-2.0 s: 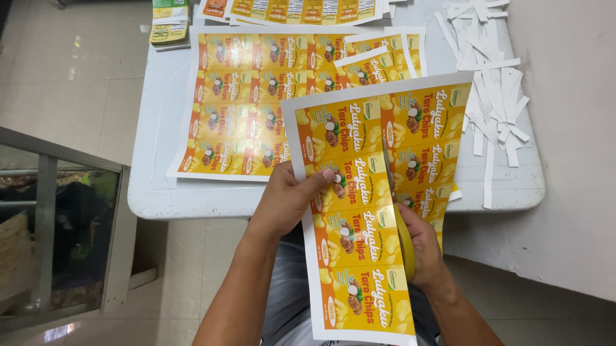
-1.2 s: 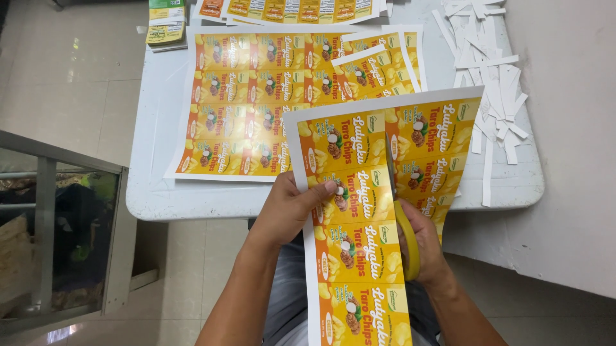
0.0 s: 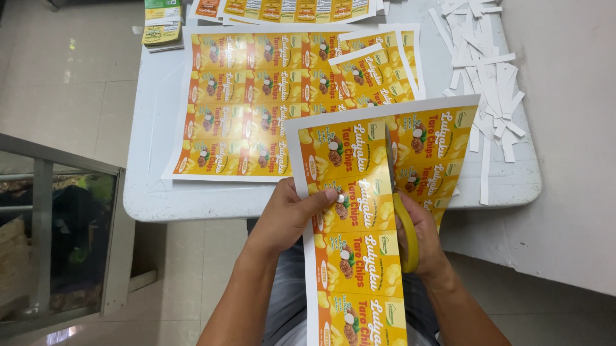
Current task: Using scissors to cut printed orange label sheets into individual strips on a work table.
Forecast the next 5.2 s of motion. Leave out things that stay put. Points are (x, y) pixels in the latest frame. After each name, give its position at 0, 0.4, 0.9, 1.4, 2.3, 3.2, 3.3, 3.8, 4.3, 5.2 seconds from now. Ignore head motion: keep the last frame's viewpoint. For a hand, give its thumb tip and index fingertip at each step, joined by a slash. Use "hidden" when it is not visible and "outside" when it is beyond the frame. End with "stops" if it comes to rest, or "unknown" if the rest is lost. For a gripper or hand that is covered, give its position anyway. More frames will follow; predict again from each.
yellow-handled scissors: (399, 207) (399, 205) (399, 202) (401, 190) (394, 153) (503, 64) (531, 92) (469, 149) stops
narrow orange label sheet: (369, 223) (369, 222) (368, 223) (365, 225) (348, 209) (358, 107) (385, 105) (392, 124) stops
large orange label sheet: (273, 104) (273, 104) (273, 104) (273, 104) (273, 104) (273, 104) (273, 104) (273, 104) (273, 124) (264, 130)
left hand: (350, 189)/(334, 181) (347, 191)/(339, 182) (351, 189)/(335, 181) (353, 193)/(341, 181) (348, 161)/(331, 157) (342, 116)/(327, 94) (363, 116)/(355, 92) (318, 128)/(308, 112) (198, 168)/(176, 169) (177, 164)/(182, 161)
right hand: (390, 214)/(375, 197) (392, 219)/(375, 197) (386, 224)/(373, 193) (392, 200)/(375, 181) (383, 159)/(370, 147) (518, 53)/(474, 61) (548, 87)/(500, 91) (455, 153)/(454, 145) (458, 148)/(452, 148) (458, 149)/(449, 147)

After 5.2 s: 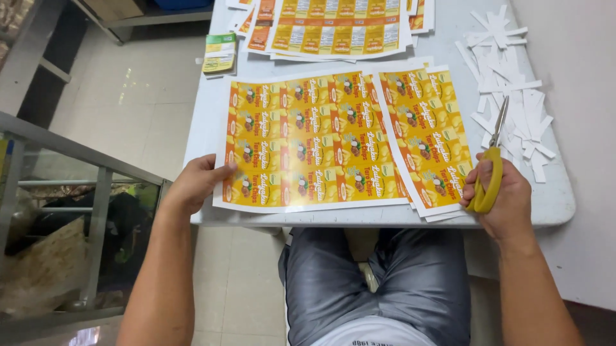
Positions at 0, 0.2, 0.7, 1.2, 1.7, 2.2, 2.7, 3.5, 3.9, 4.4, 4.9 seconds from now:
yellow-handled scissors: (492, 159) (488, 157) (485, 156) (478, 160) (472, 165) (401, 261) (359, 269) (372, 221) (367, 219) (371, 232) (369, 238)
large orange label sheet: (308, 140) (302, 136) (224, 134) (218, 119) (243, 196) (242, 189) (251, 185) (272, 137) (280, 139) (285, 153) (284, 155)
left hand: (236, 165)/(238, 164) (225, 175)/(227, 170) (132, 217)/(128, 207) (127, 209)/(121, 196) (83, 320)/(136, 248) (277, 236)/(274, 225) (294, 228)/(284, 216) (317, 186)/(307, 177) (332, 183)/(328, 178) (335, 192)/(337, 190) (334, 197)/(338, 200)
right hand: (485, 159)/(477, 158) (482, 157)/(474, 157) (473, 161)/(472, 149) (466, 171)/(464, 154) (460, 171)/(458, 160) (397, 288)/(390, 254) (359, 285)/(346, 268) (371, 231)/(356, 221) (365, 224)/(355, 223) (369, 242)/(357, 231) (368, 247)/(355, 238)

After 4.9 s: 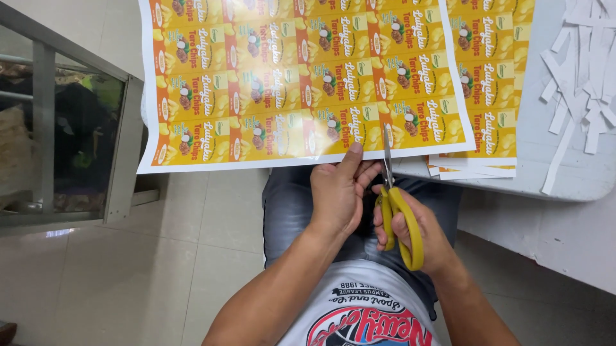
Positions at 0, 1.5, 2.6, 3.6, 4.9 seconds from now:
yellow-handled scissors: (394, 197) (390, 196) (396, 206) (523, 240) (524, 253)
large orange label sheet: (300, 65) (301, 65) (309, 77) (396, 47) (383, 65)
left hand: (359, 138)/(360, 142) (358, 144)/(360, 144) (93, 152)/(153, 152) (219, 134)/(202, 83) (213, 152)/(184, 99)
right hand: (394, 210)/(372, 193) (385, 210)/(372, 191) (389, 222)/(379, 198) (529, 268)/(487, 218) (533, 283)/(485, 234)

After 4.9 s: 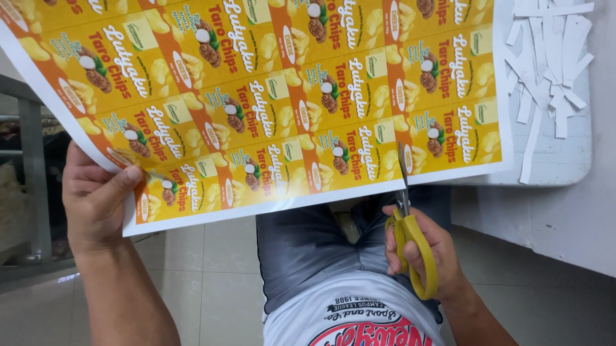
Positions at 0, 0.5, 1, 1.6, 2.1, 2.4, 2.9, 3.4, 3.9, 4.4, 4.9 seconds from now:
yellow-handled scissors: (407, 223) (410, 216) (408, 214) (400, 213) (409, 214) (404, 220) (408, 212) (402, 206) (403, 199) (414, 224) (416, 222)
large orange label sheet: (284, 77) (291, 80) (289, 78) (289, 92) (288, 92) (283, 91) (290, 81) (277, 77) (259, 106) (274, 75) (290, 84)
left hand: (137, 170)/(106, 128) (144, 175)/(114, 131) (144, 175)/(113, 129) (121, 122)/(113, 102) (136, 113)/(143, 91) (135, 119)/(145, 91) (143, 113)/(151, 85) (131, 110)/(137, 87) (158, 150)/(145, 116) (134, 140)/(127, 85) (147, 145)/(144, 93)
right hand: (407, 246)/(384, 211) (408, 238)/(385, 208) (405, 236)/(387, 206) (396, 236)/(382, 199) (405, 231)/(387, 209) (402, 241)/(384, 220) (414, 233)/(383, 208) (400, 227)/(411, 170) (404, 208)/(406, 168) (427, 248)/(388, 200) (409, 239)/(395, 226)

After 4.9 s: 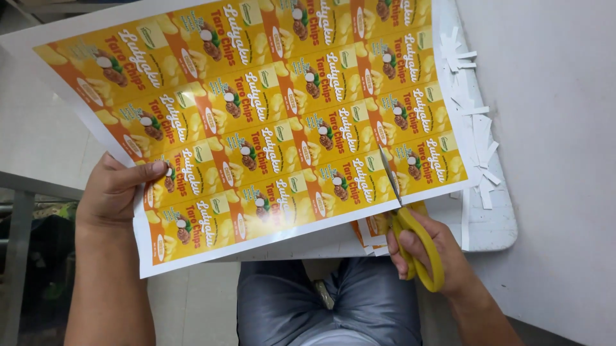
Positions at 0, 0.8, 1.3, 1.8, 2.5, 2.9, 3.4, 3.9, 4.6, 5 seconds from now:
yellow-handled scissors: (404, 221) (396, 219) (396, 220) (397, 215) (393, 216) (390, 209) (388, 188) (384, 190) stops
large orange label sheet: (284, 117) (281, 124) (284, 128) (285, 131) (282, 126) (276, 124) (275, 120) (271, 120) (276, 126) (276, 125)
left hand: (163, 167)/(163, 128) (165, 169)/(163, 128) (165, 172)/(163, 130) (169, 174)/(165, 132) (169, 173)/(165, 133) (161, 169)/(157, 130) (158, 171)/(161, 133) (150, 170)/(155, 135) (159, 173)/(160, 135) (159, 173)/(159, 135)
right hand: (400, 235)/(387, 231) (390, 235)/(379, 234) (394, 234)/(376, 225) (394, 226)/(377, 224) (388, 226)/(380, 219) (380, 230)/(393, 182) (393, 208)/(364, 202) (373, 218)/(366, 184) (376, 218)/(366, 193) (374, 216)/(364, 192)

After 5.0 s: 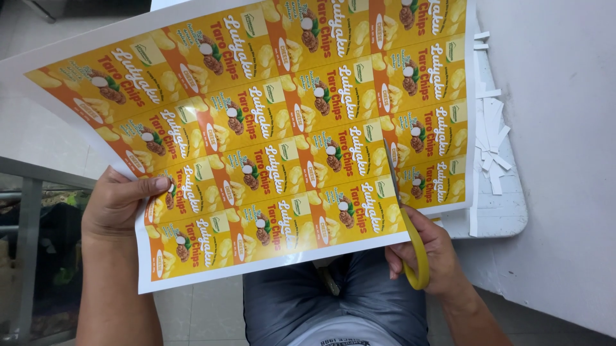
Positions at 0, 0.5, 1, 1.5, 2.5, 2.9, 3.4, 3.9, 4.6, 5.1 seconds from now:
yellow-handled scissors: (403, 213) (404, 209) (402, 202) (400, 200) (394, 189) (393, 189) (391, 180) (388, 173) (387, 170) (384, 158)
large orange label sheet: (291, 133) (292, 139) (291, 139) (290, 136) (284, 147) (283, 145) (284, 149) (283, 152) (284, 151) (285, 162)
left hand: (167, 182)/(170, 141) (170, 187)/(176, 151) (168, 187)/(175, 148) (166, 187)/(173, 147) (166, 196)/(170, 155) (165, 194)/(170, 155) (162, 198)/(167, 157) (162, 200)/(166, 161) (163, 199)/(168, 163) (160, 209)/(166, 168)
right hand: (391, 241)/(382, 211) (400, 242)/(388, 201) (391, 219)/(383, 193) (389, 230)/(382, 194) (378, 214)/(373, 183) (376, 220)/(371, 184) (379, 201)/(368, 175) (379, 192)/(364, 167) (369, 203)/(366, 163) (381, 177)/(361, 152)

